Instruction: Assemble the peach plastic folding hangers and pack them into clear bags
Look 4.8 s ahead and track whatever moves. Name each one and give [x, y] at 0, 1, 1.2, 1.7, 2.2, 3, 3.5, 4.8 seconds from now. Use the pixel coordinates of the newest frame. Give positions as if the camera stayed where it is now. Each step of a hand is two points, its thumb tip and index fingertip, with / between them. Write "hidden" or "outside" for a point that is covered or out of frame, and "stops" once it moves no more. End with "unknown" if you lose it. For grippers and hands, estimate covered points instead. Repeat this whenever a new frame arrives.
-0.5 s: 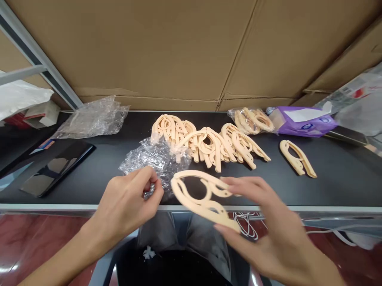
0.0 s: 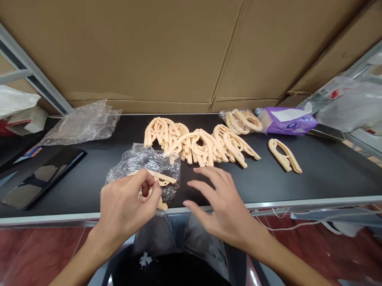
clear plastic bag: [142, 171] [145, 168] [146, 165] [145, 166] [149, 166] stops
peach folding hanger: [284, 155] [242, 191] [175, 191] [159, 185] [159, 184] hidden hidden hidden
peach folding hanger: [232, 147] [232, 147] [232, 147] [234, 144] [235, 149] [159, 177] hidden hidden
peach folding hanger: hidden hidden hidden hidden hidden [233, 137] [228, 139] [229, 185]
left hand: [151, 182]/[149, 190] [155, 175]/[151, 185] [155, 176]/[152, 184] [156, 174]/[153, 180] [151, 170]/[147, 176] [153, 170]/[149, 178] [156, 172]/[153, 178] [156, 173]/[152, 183]
right hand: [191, 196]/[191, 182] [266, 212]/[275, 190] [190, 209]/[185, 191] [225, 157]/[226, 147] [238, 160]/[243, 150] [189, 186]/[188, 164] [226, 143]/[223, 138] [247, 205]/[253, 175]

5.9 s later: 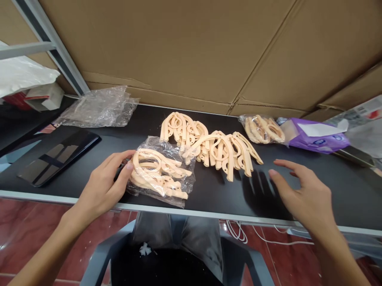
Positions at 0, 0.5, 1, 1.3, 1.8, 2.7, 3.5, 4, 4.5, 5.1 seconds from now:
clear plastic bag: [160, 171] [161, 170] [162, 170] [163, 172] [163, 173] [162, 171] [158, 184] [213, 119] [229, 112] [228, 119]
left hand: [131, 164]/[136, 154] [135, 165]/[137, 154] [135, 162]/[137, 153] [136, 162]/[137, 158] [135, 165]/[138, 158] [147, 179]/[151, 156] [147, 191]/[149, 171] [210, 116]/[213, 102] [220, 104]/[218, 102] [99, 123]/[92, 111]
right hand: [271, 171]/[270, 163] [252, 164]/[250, 156] [256, 166]/[250, 159] [252, 167]/[249, 160] [251, 169]/[248, 162] [211, 201]/[210, 186] [183, 205]/[166, 192] [234, 147]/[224, 133] [224, 123]/[229, 119] [262, 168]/[256, 163]

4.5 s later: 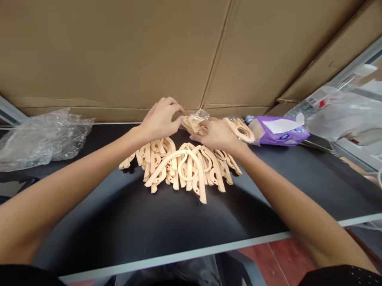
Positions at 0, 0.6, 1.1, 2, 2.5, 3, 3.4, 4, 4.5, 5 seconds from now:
clear plastic bag: hidden [40, 142] [64, 155] [97, 202] [89, 184] [60, 210] [45, 244] [88, 239] [80, 248] [25, 256]
peach folding hanger: hidden [227, 165] [232, 165] [238, 166] [242, 166] [243, 168] [246, 171] [202, 196] [129, 237] [61, 229]
left hand: [182, 118]/[182, 115] [28, 167]/[20, 151] [60, 189]/[77, 168] [101, 207]/[112, 178] [75, 230]/[92, 205] [55, 186]/[71, 171] [54, 173]/[75, 161] [103, 251]/[116, 202] [94, 246]/[112, 215] [77, 246]/[93, 206]
right hand: [192, 136]/[198, 129] [236, 180]/[231, 173] [240, 183]/[240, 173] [248, 181]/[248, 172] [253, 181]/[249, 174] [251, 181]/[247, 174] [254, 182]/[250, 176] unknown

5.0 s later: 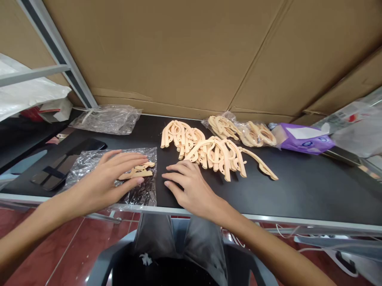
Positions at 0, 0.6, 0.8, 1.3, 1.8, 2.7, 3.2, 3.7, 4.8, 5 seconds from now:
clear plastic bag: [116, 179] [113, 180] [114, 182] [124, 187] [120, 187] [123, 183] [131, 182] [136, 180] stops
peach folding hanger: [134, 169] [132, 169] [129, 171] [128, 182] [126, 177] [122, 166] [126, 165] stops
peach folding hanger: [260, 163] [260, 163] [260, 163] [260, 163] [260, 163] [261, 161] [262, 161] [266, 164] [286, 162] [288, 165]
left hand: [143, 182]/[149, 163] [137, 178]/[145, 175] [140, 179]/[149, 176] [139, 186]/[150, 179] [111, 166]/[117, 154] [118, 182]/[122, 162] [120, 178]/[124, 163] [124, 185]/[135, 166] [149, 215]/[169, 196] [148, 211]/[165, 190]
right hand: [166, 181]/[161, 176] [151, 189]/[141, 178] [146, 192]/[137, 183] [135, 242]/[136, 187] [146, 189]/[142, 177] [215, 162]/[215, 155] [275, 173]/[271, 170] [285, 168]/[281, 164] [275, 164]/[280, 158] [283, 171]/[298, 163]

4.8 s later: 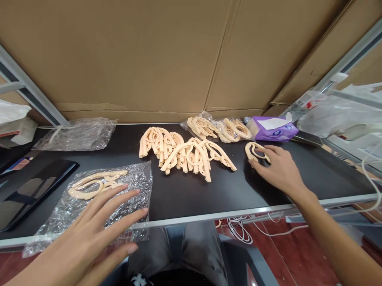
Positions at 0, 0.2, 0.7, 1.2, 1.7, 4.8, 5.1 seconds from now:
peach folding hanger: [259, 154] [262, 157] [272, 162] [229, 175] [148, 201] [105, 212] [105, 212]
peach folding hanger: hidden hidden hidden hidden hidden [251, 148] [262, 155]
left hand: [126, 238]/[146, 212] [125, 233]/[142, 205] [125, 212]/[138, 191] [112, 204]/[123, 200] [72, 215]/[77, 188] unknown
right hand: [251, 158]/[255, 151] [258, 163]/[272, 153] [271, 170]/[282, 167] unknown

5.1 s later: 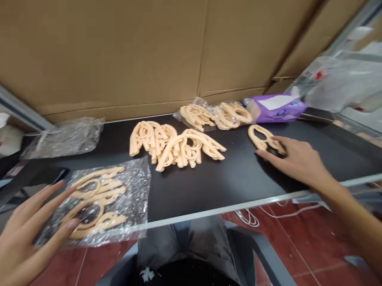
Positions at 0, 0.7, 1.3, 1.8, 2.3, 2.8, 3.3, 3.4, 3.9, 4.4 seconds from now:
clear plastic bag: [98, 203] [121, 196] [111, 194] [120, 191] [114, 188] [110, 189] [114, 185] [114, 187] [105, 190] [101, 188]
peach folding hanger: [266, 141] [252, 188] [109, 184] [109, 178] [91, 187] [86, 186] [88, 181] [91, 180] [93, 178] [96, 175]
right hand: [259, 150]/[268, 141] [279, 205]/[267, 172] [126, 193]/[124, 171] [131, 184]/[140, 184] [112, 178]/[122, 182] [116, 183]/[122, 182] [128, 166]/[126, 168] [152, 159]/[151, 160] [184, 162]/[184, 144] [175, 168]/[171, 150]

